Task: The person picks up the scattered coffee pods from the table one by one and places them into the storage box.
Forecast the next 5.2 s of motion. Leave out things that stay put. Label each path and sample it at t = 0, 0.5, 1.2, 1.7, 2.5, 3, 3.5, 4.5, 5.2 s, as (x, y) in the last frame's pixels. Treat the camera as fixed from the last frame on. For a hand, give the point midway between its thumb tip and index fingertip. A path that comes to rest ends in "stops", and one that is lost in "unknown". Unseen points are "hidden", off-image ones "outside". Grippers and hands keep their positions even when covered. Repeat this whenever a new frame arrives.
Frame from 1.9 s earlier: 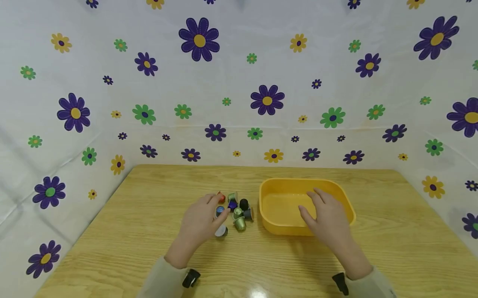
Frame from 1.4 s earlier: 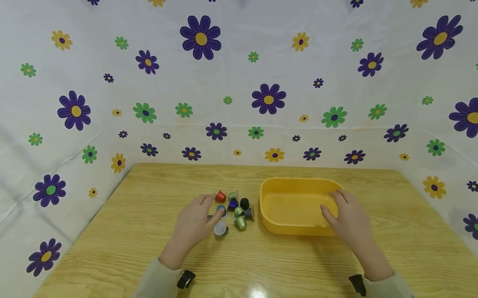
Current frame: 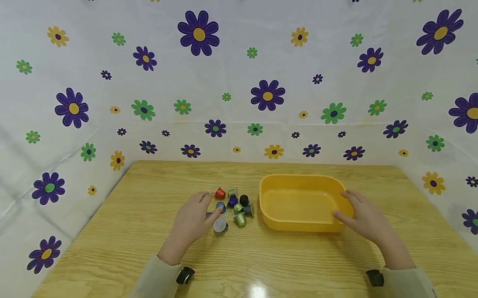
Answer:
left hand: (214, 198) (213, 199) (211, 198) (209, 205) (217, 215) (217, 219) (217, 221) (216, 220) (214, 217)

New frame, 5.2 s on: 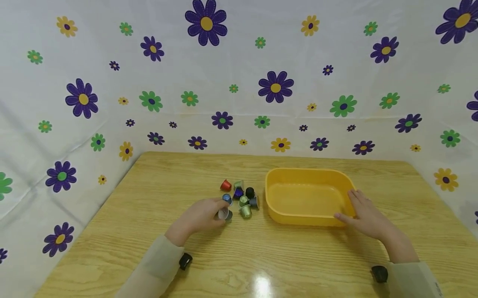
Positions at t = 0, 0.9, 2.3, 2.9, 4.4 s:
blue coffee pod: (225, 214) (232, 202) (259, 194) (272, 188) (299, 183)
left hand: (220, 209) (226, 198) (252, 191) (263, 185) (288, 184)

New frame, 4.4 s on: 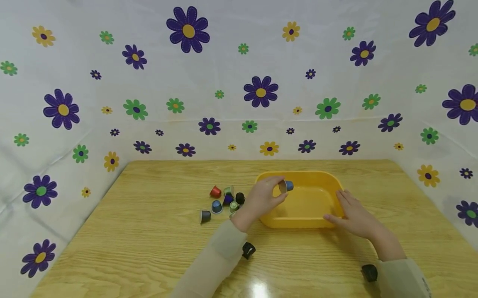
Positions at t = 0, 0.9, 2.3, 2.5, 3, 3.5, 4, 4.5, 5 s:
blue coffee pod: (287, 186) (304, 175) (322, 165) (325, 167) (328, 184) (323, 190) (322, 190) (318, 188) (318, 188)
left hand: (276, 187) (293, 176) (310, 165) (313, 169) (315, 181) (310, 186) (310, 187) (305, 188) (303, 188)

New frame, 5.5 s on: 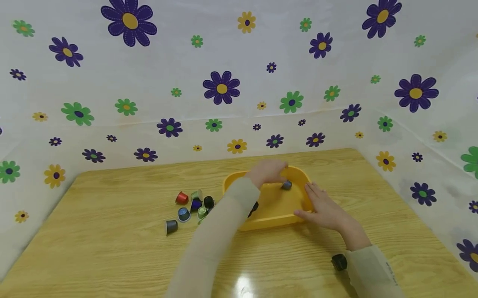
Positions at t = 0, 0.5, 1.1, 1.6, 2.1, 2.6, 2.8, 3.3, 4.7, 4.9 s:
left hand: (277, 174) (257, 159) (217, 178) (206, 196) (204, 208) (203, 212) (202, 213) (202, 215) (198, 223) (197, 223)

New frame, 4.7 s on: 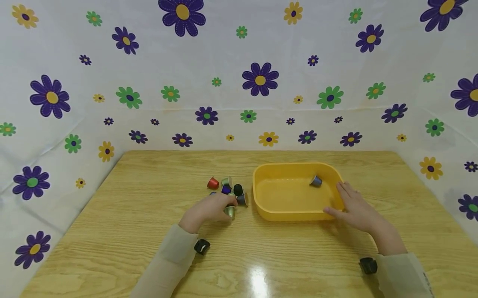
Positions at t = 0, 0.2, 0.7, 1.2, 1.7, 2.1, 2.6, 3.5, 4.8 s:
light green coffee pod: (230, 212) (230, 212) (230, 204) (231, 193) (230, 187) (233, 186) (243, 186) (266, 185) (276, 195)
left hand: (228, 208) (228, 208) (229, 201) (228, 191) (227, 186) (230, 184) (239, 184) (261, 184) (269, 194)

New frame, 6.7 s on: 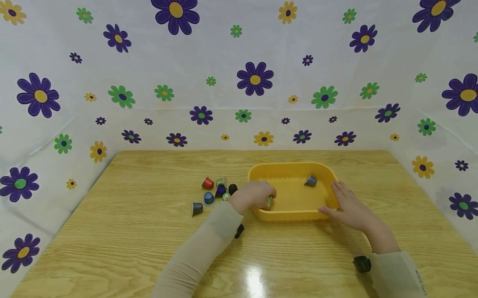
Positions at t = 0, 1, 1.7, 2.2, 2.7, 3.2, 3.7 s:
light green coffee pod: (270, 202) hidden (259, 203) stops
left hand: (263, 201) (265, 196) (245, 176) (221, 179) (209, 184) (205, 189) (206, 189)

